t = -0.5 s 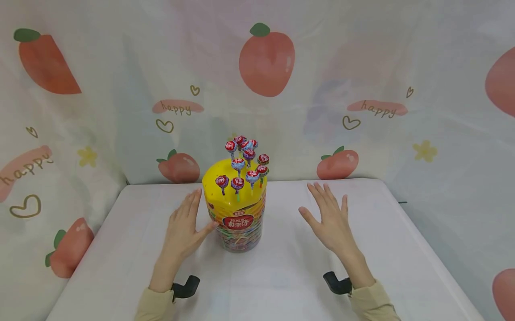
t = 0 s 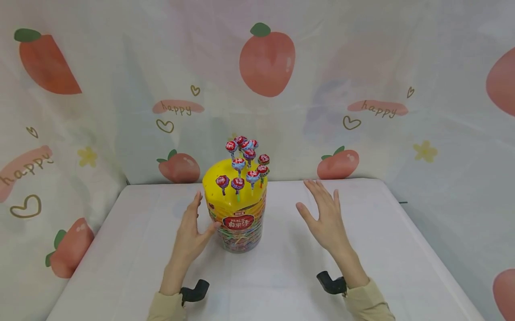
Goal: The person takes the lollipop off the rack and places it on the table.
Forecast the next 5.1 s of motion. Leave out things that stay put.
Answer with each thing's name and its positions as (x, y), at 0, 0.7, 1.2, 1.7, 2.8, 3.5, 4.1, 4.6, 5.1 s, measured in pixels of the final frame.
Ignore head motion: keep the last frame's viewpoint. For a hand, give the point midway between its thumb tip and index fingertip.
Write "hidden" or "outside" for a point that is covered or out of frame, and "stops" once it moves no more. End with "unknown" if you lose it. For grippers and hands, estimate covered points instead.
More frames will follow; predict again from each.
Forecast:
green lollipop with red stick: (262, 172) (262, 172) (262, 172) (262, 172) (265, 168) (289, 182) (287, 189) (281, 196) (280, 208)
right hand: (309, 193) (307, 185) (294, 181) (276, 177) (277, 170) (300, 184) (298, 191) (292, 199) (293, 210)

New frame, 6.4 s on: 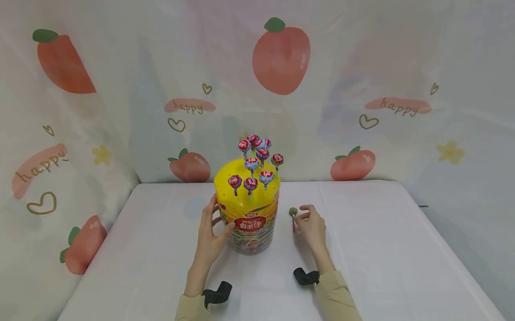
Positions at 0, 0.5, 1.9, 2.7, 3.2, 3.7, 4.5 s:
blue lollipop with yellow stick: (266, 179) (266, 179) (266, 179) (266, 179) (266, 178) (267, 178) (280, 175)
right hand: (308, 211) (302, 202) (277, 189) (276, 186) (277, 185) (277, 184) (289, 184)

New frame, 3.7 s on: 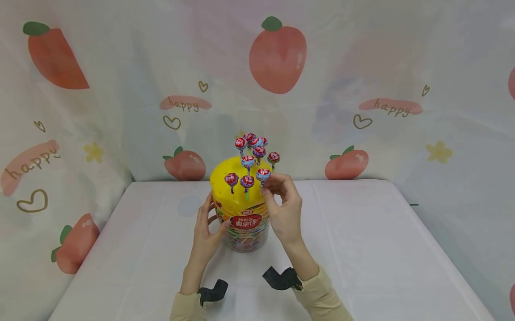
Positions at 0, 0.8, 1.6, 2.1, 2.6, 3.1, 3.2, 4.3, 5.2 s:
blue lollipop with yellow stick: (263, 177) (276, 174) (301, 186) (299, 195) (298, 204) (298, 209) (298, 209) (298, 213) hidden
right hand: (273, 182) (285, 182) (308, 193) (308, 203) (307, 211) (309, 215) (309, 215) (311, 216) (297, 200)

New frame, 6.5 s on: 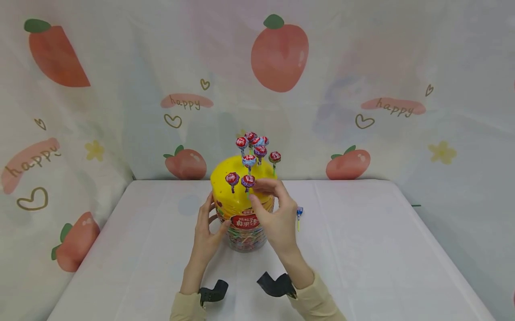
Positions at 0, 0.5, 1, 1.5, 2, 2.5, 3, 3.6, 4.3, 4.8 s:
purple lollipop with green stick: (248, 182) (248, 183) (248, 182) (253, 181) (265, 183) (285, 190) (298, 189) (312, 192) (308, 203) (309, 209)
right hand: (261, 189) (258, 187) (260, 186) (263, 183) (275, 187) (293, 194) (306, 193) (320, 196) (318, 207) (320, 212)

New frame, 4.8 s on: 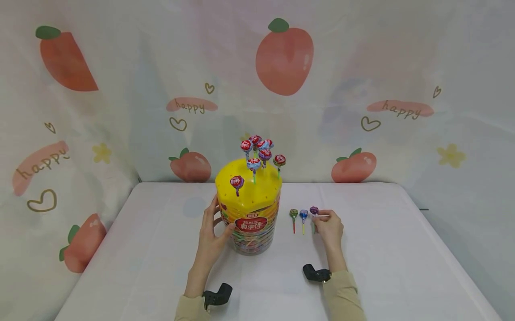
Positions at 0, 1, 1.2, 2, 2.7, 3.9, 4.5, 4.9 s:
green and red wrapped lollipop: (279, 161) (279, 161) (279, 161) (279, 161) (279, 161) (280, 161) (283, 158) (290, 159)
right hand: (325, 215) (326, 218) (327, 217) (310, 202) (302, 185) (288, 170) (290, 167) (293, 167)

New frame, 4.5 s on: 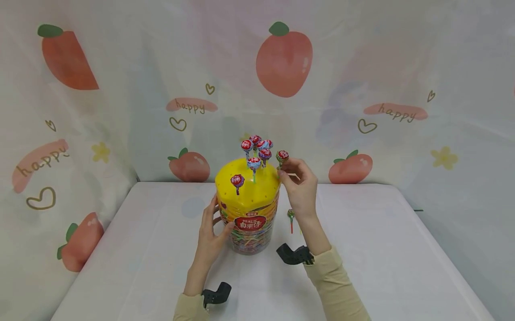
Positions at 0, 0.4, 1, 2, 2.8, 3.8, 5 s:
green and red wrapped lollipop: (282, 158) (289, 159) (296, 168) (302, 193) (319, 199) (321, 214) (322, 217)
right hand: (289, 167) (292, 166) (299, 176) (307, 201) (325, 207) (330, 221) (333, 218)

